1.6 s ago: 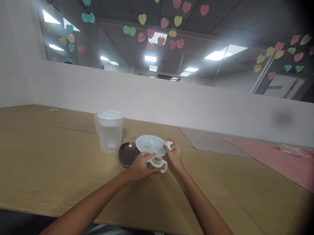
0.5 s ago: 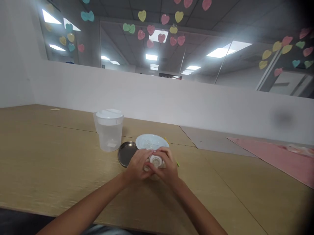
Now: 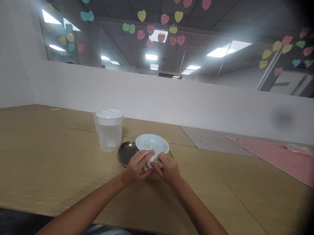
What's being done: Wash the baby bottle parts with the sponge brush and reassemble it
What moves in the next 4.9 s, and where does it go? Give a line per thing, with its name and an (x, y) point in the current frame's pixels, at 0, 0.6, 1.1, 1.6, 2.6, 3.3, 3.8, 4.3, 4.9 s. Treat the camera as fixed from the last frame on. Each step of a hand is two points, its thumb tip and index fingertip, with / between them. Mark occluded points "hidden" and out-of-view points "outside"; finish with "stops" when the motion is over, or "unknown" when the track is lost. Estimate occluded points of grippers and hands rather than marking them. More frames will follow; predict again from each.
clear plastic pitcher with white lid: (110, 130) (110, 130) (110, 130) (110, 130) (110, 128) (127, 127) (139, 137) (110, 122) (110, 125)
white screw collar ring: (153, 160) (152, 163) (145, 148) (147, 152) (153, 151) stops
clear silicone nipple: (159, 163) (168, 153) (175, 145) (162, 152) (153, 149) stops
left hand: (153, 168)/(155, 154) (153, 172)/(155, 156) (148, 153)/(144, 142) (148, 149)/(145, 148) (119, 138)/(99, 129) (126, 140)/(110, 126) (130, 145)/(119, 132) (121, 137)/(108, 127) unknown
right hand: (152, 161)/(157, 164) (158, 159)/(158, 167) (177, 143)/(175, 146) (162, 151)/(161, 148) stops

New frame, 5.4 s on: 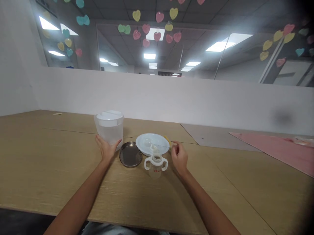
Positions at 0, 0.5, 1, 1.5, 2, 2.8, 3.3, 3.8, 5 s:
clear silicone nipple: (154, 148) (154, 148) (154, 148) (154, 148) (154, 148) (154, 148) (154, 148) hidden (155, 124)
weighted straw with clear disc: hidden hidden (153, 143) (156, 131) (155, 131) (136, 144) (126, 151) hidden (134, 150)
yellow sponge brush with green handle: (169, 143) (171, 147) (180, 141) (181, 131) (166, 134) (164, 136) (169, 134) stops
left hand: (120, 139)/(101, 129) (149, 144)/(154, 144) (149, 146)/(153, 146) (159, 134)/(155, 139) (158, 130)/(157, 135) (142, 138)/(139, 141) (130, 147)/(128, 149) unknown
right hand: (175, 146)/(174, 142) (174, 154)/(172, 155) (180, 149)/(178, 150) (183, 144)/(182, 140) (174, 147)/(171, 141) stops

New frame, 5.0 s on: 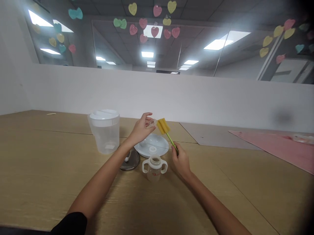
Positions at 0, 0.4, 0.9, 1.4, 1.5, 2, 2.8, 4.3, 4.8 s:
white screw collar ring: (153, 149) (153, 149) (153, 149) (153, 149) (153, 149) (153, 148) (155, 122) (126, 148) (124, 150)
clear silicone nipple: (153, 124) (153, 128) (137, 140) (125, 149) (125, 150) (125, 153) stops
yellow sponge brush with green handle: (167, 133) (169, 133) (168, 133) (168, 133) (168, 132) (167, 134) (163, 138) (163, 135) (161, 136)
left hand: (155, 127)/(153, 115) (152, 130)/(154, 116) (133, 140)/(137, 132) (131, 151)/(130, 148) (130, 150)/(129, 147) (152, 149)/(154, 148) (153, 119)/(153, 119) (132, 143)/(129, 141) (127, 149)/(126, 148)

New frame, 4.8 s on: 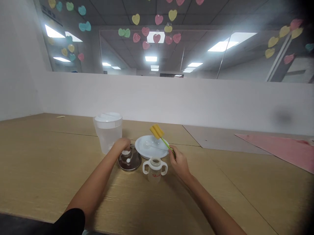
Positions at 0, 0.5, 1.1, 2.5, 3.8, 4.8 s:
baby bottle with white handles: (155, 170) (155, 170) (155, 170) (155, 170) (155, 170) (143, 130)
clear bottle cap: (147, 144) (147, 144) (149, 141) (140, 133) (134, 161) (134, 161)
yellow sponge brush with green handle: (162, 138) (161, 137) (164, 137) (155, 146) (166, 137) (163, 140)
left hand: (129, 151)/(128, 150) (134, 146)/(133, 143) (150, 141)/(149, 136) (141, 135)/(144, 128) (151, 173)/(168, 158) (145, 136)/(150, 125)
right hand: (170, 150)/(167, 147) (170, 150)/(167, 147) (172, 149)/(169, 146) (168, 156)/(164, 151) (175, 150)/(173, 146) (172, 153)/(171, 150)

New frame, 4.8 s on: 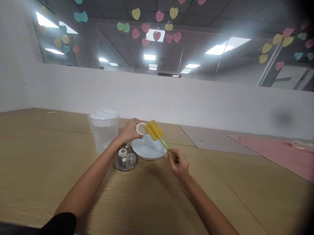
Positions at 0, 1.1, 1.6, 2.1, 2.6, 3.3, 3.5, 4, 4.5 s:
baby bottle with white handles: (140, 129) (137, 125) (148, 133) (151, 165) (151, 168) stops
weighted straw with clear disc: (126, 155) (126, 155) (126, 155) (126, 155) (126, 155) (126, 155) (126, 154) (129, 140) (143, 136)
yellow sponge brush with green handle: (160, 139) (169, 139) (169, 149) (168, 155) (168, 150) stops
thin wire straw brush: (154, 149) (154, 149) (154, 149) (157, 151) (160, 153) (153, 149) (153, 149) (156, 149) (152, 152)
left hand: (142, 135)/(148, 124) (139, 127)/(145, 127) (153, 136)/(148, 119) (154, 173)/(162, 145) (153, 173)/(162, 151) (130, 150)/(131, 150) (130, 149)/(132, 150) (130, 139)/(129, 138) (141, 132)/(141, 130)
right hand: (169, 153)/(168, 150) (177, 148)/(175, 146) (173, 157)/(172, 157) (171, 155)/(168, 152) (165, 154)/(162, 151) (166, 156)/(160, 154) (164, 155)/(159, 155) (167, 149)/(164, 148) (162, 175)/(158, 178)

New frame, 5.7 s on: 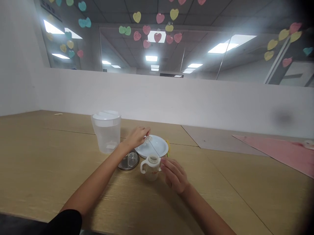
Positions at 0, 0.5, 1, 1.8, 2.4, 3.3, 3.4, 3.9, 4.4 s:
weighted straw with clear disc: (146, 139) (146, 139) (145, 138) (151, 143) (155, 145) (149, 143) (148, 143) (151, 148) (163, 138)
thin wire straw brush: (155, 150) (154, 150) (154, 149) (160, 147) (159, 147) (161, 149) stops
left hand: (145, 135)/(148, 135) (145, 135)/(147, 135) (145, 134)/(146, 133) (151, 141)/(154, 142) (156, 144)/(158, 143) (150, 140)/(151, 138) (148, 140)/(150, 138) (148, 149)/(152, 146) (162, 139)/(165, 130)
right hand: (164, 171)/(158, 168) (166, 171)/(160, 166) (165, 169)/(159, 165) (172, 159)/(166, 152) (166, 156)/(159, 149) (175, 160)/(169, 155) (178, 156)/(173, 151) (170, 149)/(166, 148) (170, 152)/(165, 148)

